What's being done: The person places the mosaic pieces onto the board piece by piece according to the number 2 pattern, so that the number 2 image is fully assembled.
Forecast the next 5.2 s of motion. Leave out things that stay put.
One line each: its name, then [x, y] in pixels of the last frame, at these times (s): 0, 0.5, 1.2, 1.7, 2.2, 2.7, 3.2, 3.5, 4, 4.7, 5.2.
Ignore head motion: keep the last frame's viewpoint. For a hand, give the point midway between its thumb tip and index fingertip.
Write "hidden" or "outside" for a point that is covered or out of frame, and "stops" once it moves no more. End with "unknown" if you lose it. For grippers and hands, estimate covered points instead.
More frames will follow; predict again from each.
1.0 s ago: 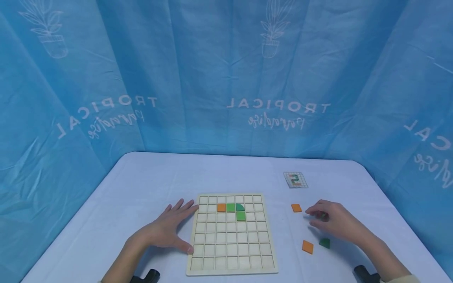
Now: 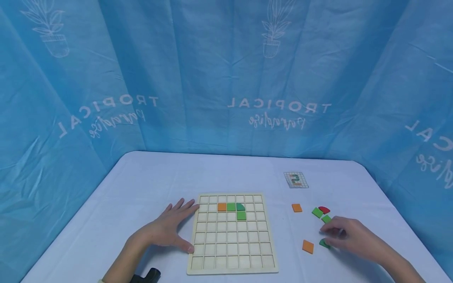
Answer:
dark green quarter-circle tile: [325, 243] [325, 243] [325, 244] [325, 244] [326, 245] [322, 241] [319, 236] [314, 234] [305, 231] [299, 233] [290, 229]
right hand: [315, 236] [320, 242] [317, 245] [317, 246] [317, 245] [314, 240] [312, 235] [306, 231] [299, 229] [291, 232] [283, 227]

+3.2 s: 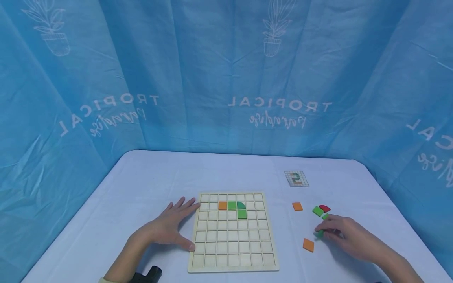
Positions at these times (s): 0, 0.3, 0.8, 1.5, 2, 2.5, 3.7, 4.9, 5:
dark green quarter-circle tile: [319, 234] [315, 232] [305, 230] [299, 232] [291, 227] [280, 223] [254, 219] [243, 224] [243, 224]
right hand: [313, 234] [306, 229] [299, 227] [291, 231] [284, 225] [274, 221] [250, 215] [240, 222] [239, 222]

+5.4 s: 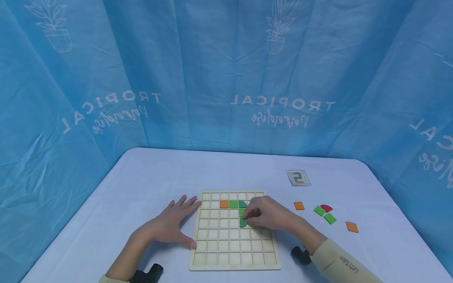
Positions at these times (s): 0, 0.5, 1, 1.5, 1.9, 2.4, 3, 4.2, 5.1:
right hand: [240, 220] [241, 220] [245, 220] [264, 216] [282, 215] [301, 214] [319, 216] [324, 219] [321, 221]

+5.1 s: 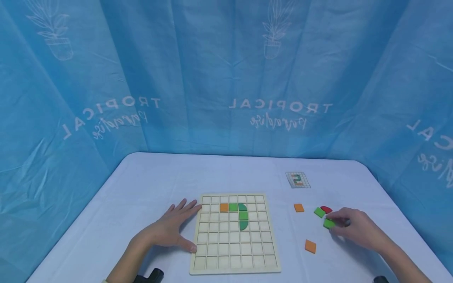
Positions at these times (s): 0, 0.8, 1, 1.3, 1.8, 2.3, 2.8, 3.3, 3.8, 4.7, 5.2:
light green square tile: [328, 224] [317, 216] [313, 215] [304, 216] [289, 211] [280, 210] [271, 212] [258, 215] [245, 217] [234, 225] [235, 226]
right hand: [320, 223] [309, 215] [304, 215] [296, 216] [283, 211] [274, 210] [264, 210] [253, 213] [240, 217] [228, 226] [230, 225]

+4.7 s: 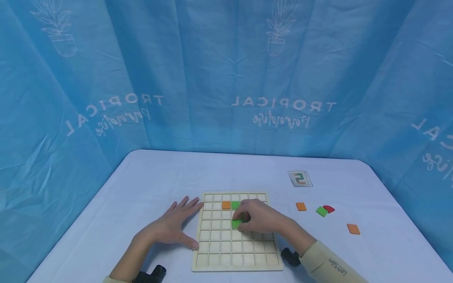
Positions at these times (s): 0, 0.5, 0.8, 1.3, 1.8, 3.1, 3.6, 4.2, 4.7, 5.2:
right hand: [230, 224] [232, 223] [238, 221] [255, 216] [274, 215] [319, 209] [320, 210] [323, 211] [324, 212] [318, 209]

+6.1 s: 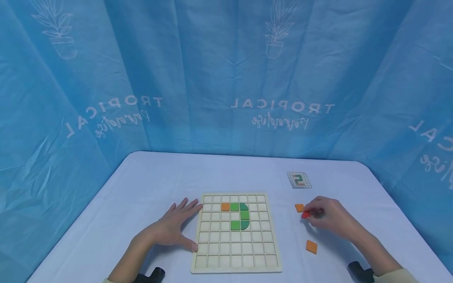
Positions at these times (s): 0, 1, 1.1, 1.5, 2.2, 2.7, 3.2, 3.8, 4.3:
red quarter-circle tile: [306, 215] [280, 215] [278, 214] [269, 216] [251, 216] [241, 217] [232, 219] [225, 225] [225, 226]
right hand: [298, 215] [273, 215] [271, 214] [263, 215] [246, 216] [235, 218] [226, 219] [219, 225] [218, 228]

